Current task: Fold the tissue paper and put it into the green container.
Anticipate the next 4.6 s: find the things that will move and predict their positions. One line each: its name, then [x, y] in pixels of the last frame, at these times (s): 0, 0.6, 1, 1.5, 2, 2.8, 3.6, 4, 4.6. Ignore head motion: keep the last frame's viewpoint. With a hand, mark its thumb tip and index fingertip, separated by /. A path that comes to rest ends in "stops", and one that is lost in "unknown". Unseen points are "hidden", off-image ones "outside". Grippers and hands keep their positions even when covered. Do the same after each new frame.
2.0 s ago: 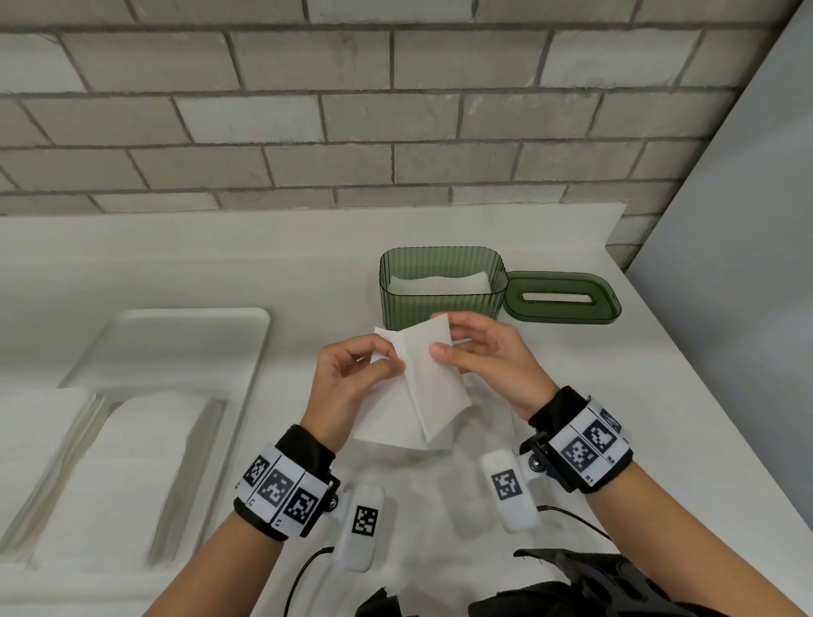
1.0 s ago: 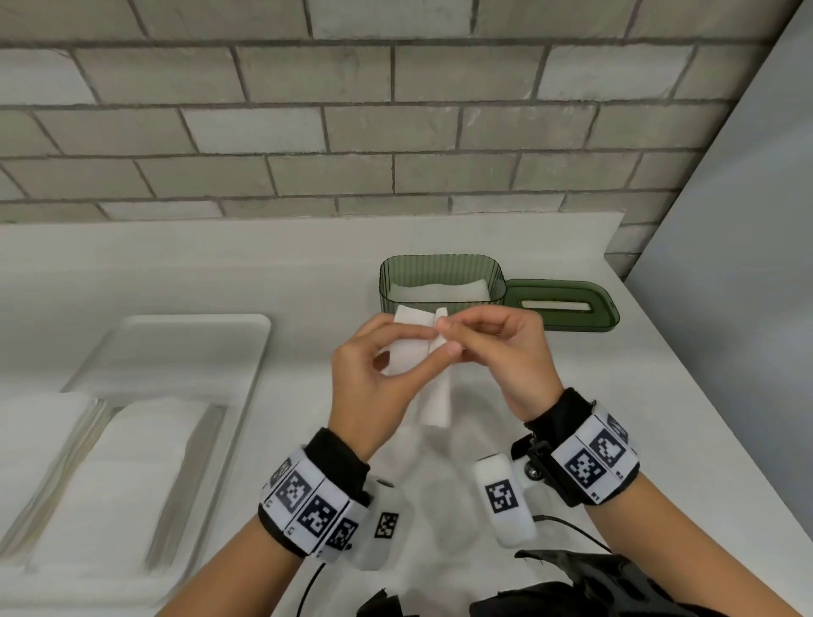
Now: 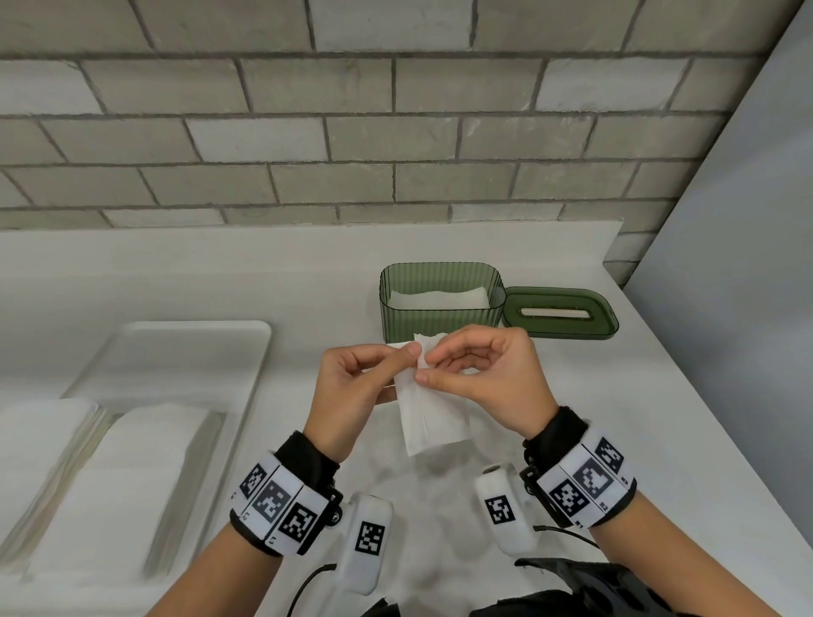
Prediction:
white tissue sheet: [429, 401] [430, 404] [434, 374] [452, 387] [431, 421] [432, 385] [433, 386] [421, 385] [399, 383]
left hand: [413, 352]/[420, 364] [425, 357]/[429, 358] [428, 355]/[427, 360] [380, 357]/[377, 361] [421, 365]/[417, 368] [407, 334]/[427, 337] [408, 356]/[383, 320] [368, 374]/[341, 354] [369, 376]/[362, 373]
right hand: [422, 376]/[432, 360] [430, 353]/[432, 346] [437, 352]/[434, 344] [515, 326]/[515, 329] [420, 395]/[416, 346] [443, 330]/[445, 328] [458, 385]/[453, 319] [464, 371]/[465, 340] [466, 397]/[463, 367]

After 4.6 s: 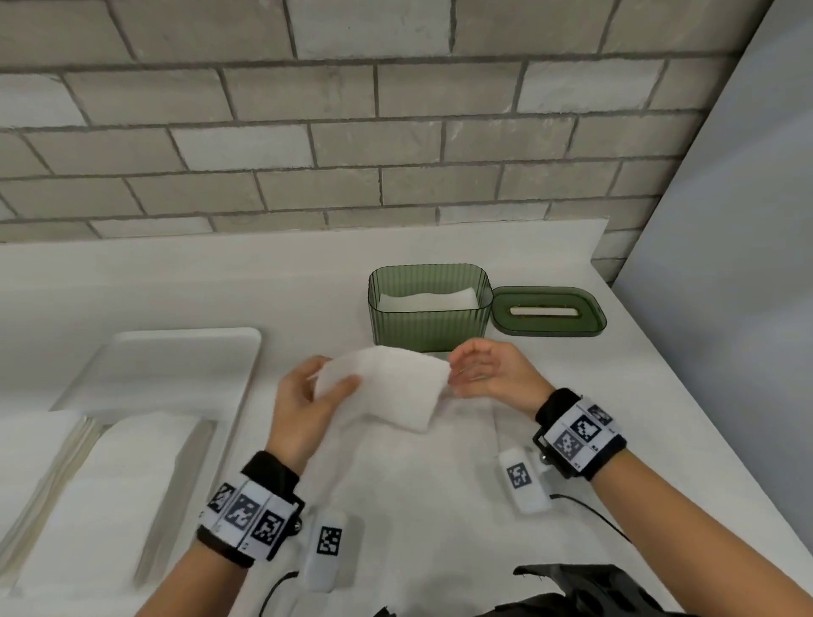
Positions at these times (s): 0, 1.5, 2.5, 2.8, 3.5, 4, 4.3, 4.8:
white tissue sheet: [387, 385] [337, 382] [392, 387] [388, 355] [411, 363] [418, 372] [421, 382] [418, 376]
white tissue sheet: hidden [463, 411] [431, 371] [425, 371] [424, 363] [427, 372] [427, 382] [431, 382]
left hand: [357, 380]/[350, 376] [319, 367]/[333, 350] [400, 329]/[405, 337] [343, 294]/[397, 314] [382, 323]/[405, 311] [384, 323]/[398, 300] [395, 333]/[409, 313] [380, 332]/[397, 316]
right hand: [455, 398]/[451, 367] [461, 398]/[433, 387] [436, 338]/[448, 306] [433, 333]/[437, 301] [429, 325]/[437, 292] [420, 331]/[411, 283] [419, 343]/[414, 303] [437, 323]/[441, 315]

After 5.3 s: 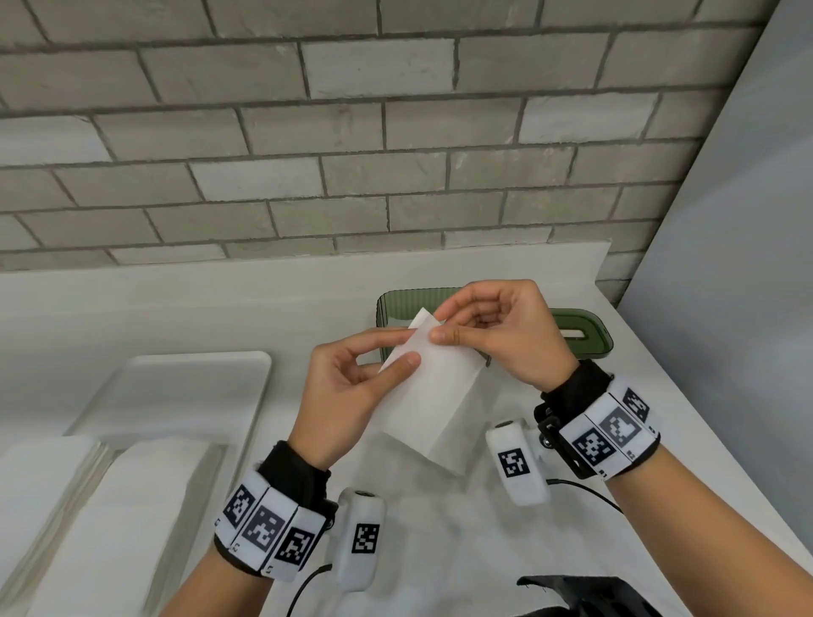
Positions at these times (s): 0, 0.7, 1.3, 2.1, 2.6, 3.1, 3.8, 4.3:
white tissue sheet: [429, 394] [426, 389] [410, 409] [456, 447] [456, 436] [464, 448] [443, 410] [452, 395]
white tissue sheet: [432, 394] [426, 389] [410, 409] [456, 447] [456, 436] hidden hidden hidden
white tissue sheet: hidden hidden hidden [570, 477] [512, 354] [476, 387] [443, 410] [452, 395]
left hand: [411, 359]/[415, 338] [396, 387]/[378, 348] [393, 415]/[390, 404] [439, 449]/[447, 413] [388, 366]/[456, 385] [452, 394]/[452, 384] [448, 395]/[436, 366] [431, 405]/[430, 379]
right hand: [433, 335]/[439, 317] [447, 392]/[456, 374] [487, 446]/[476, 404] [571, 456]/[577, 436] [531, 359]/[523, 333] [498, 396]/[498, 369] [486, 414]/[510, 364] [470, 411]/[479, 391]

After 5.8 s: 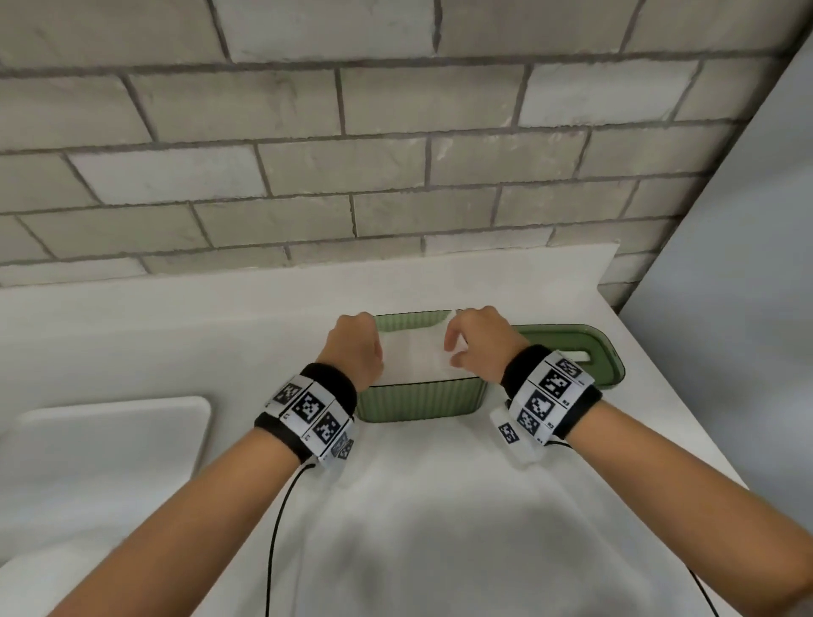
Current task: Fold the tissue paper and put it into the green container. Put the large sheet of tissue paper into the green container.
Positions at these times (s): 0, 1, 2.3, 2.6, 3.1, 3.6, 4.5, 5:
green ribbed container: [420, 373] [420, 373] [398, 579] [383, 599] stops
green slotted lid: [572, 351] [572, 351] [602, 544] outside stops
thin stack of white tissues: hidden hidden outside outside outside outside outside [377, 549]
left hand: [369, 357]/[372, 351] [439, 371]/[388, 397] [370, 611]/[396, 576] outside/[182, 597] outside outside outside [293, 590]/[273, 522]
right hand: [451, 358]/[447, 347] [428, 343]/[439, 364] [566, 583]/[540, 571] outside outside outside outside [459, 566]/[484, 478]

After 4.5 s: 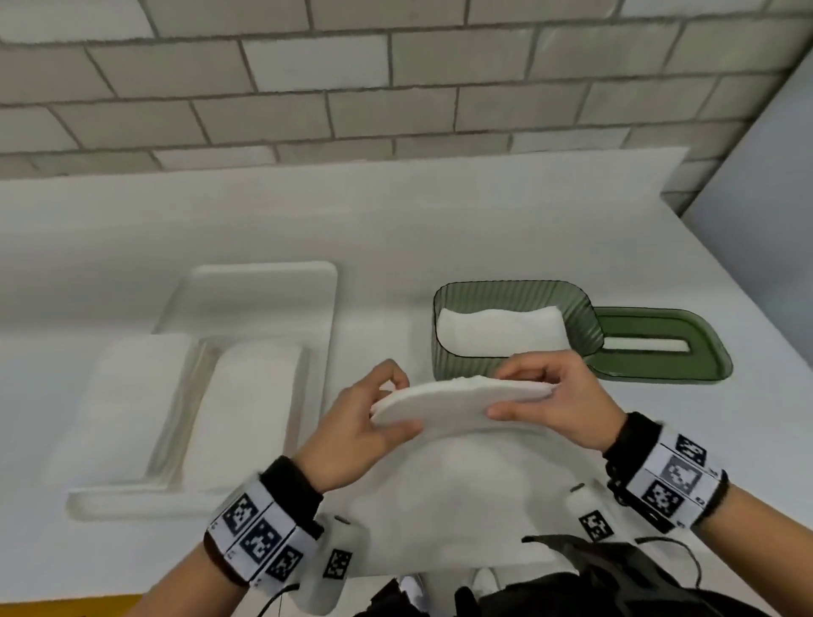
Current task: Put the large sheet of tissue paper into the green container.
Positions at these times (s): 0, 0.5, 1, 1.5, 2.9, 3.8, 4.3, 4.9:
thin stack of white tissues: [464, 401] [521, 307] [523, 323] [518, 331] [514, 334] [514, 334] [514, 334] hidden
thin stack of white tissues: [244, 410] [244, 410] [244, 410] [244, 410] [244, 410] [237, 402] [427, 437] [520, 347]
left hand: [424, 426]/[405, 408] [468, 322]/[452, 282] [480, 323]/[475, 316] [465, 328]/[470, 317] [279, 445]/[277, 391] [189, 442]/[217, 386] [378, 432]/[381, 419] [453, 357]/[454, 338]
right hand: [489, 418]/[493, 393] [582, 315]/[601, 262] [569, 327]/[577, 290] [571, 332]/[556, 298] [334, 442]/[290, 398] [266, 392]/[246, 382] [443, 414]/[442, 383] [569, 363]/[578, 319]

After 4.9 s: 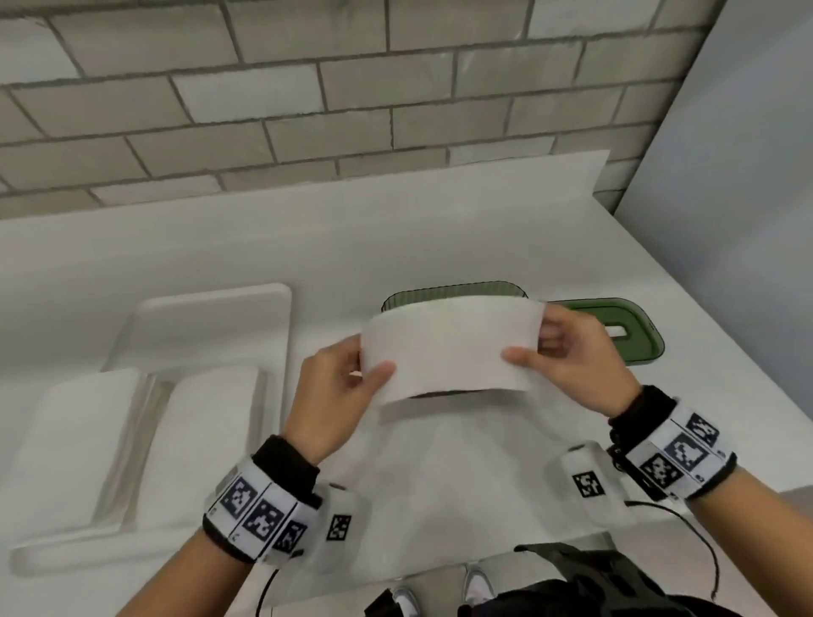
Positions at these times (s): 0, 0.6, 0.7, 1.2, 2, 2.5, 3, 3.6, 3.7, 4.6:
thin stack of white tissues: [452, 346] [464, 328] [465, 331] [453, 335] stops
thick stack of white tissues: [199, 443] [199, 443] [199, 443] [199, 443] [210, 427] [204, 432] [209, 428] [291, 416] [348, 421] [454, 421]
left hand: [395, 363]/[393, 344] [407, 330]/[414, 325] [407, 334]/[417, 328] [418, 330]/[427, 345] [228, 509]/[218, 443] [199, 474]/[209, 446] [198, 473]/[203, 448] [248, 458]/[243, 413] [310, 457]/[314, 411] [429, 450]/[433, 418]
right hand: [504, 356]/[508, 314] [509, 323]/[507, 307] [517, 324]/[507, 312] [460, 318]/[473, 332] [231, 530]/[230, 459] [230, 470]/[220, 454] [225, 455]/[231, 442] [339, 415]/[353, 377] [382, 436]/[402, 396] [475, 447]/[497, 415]

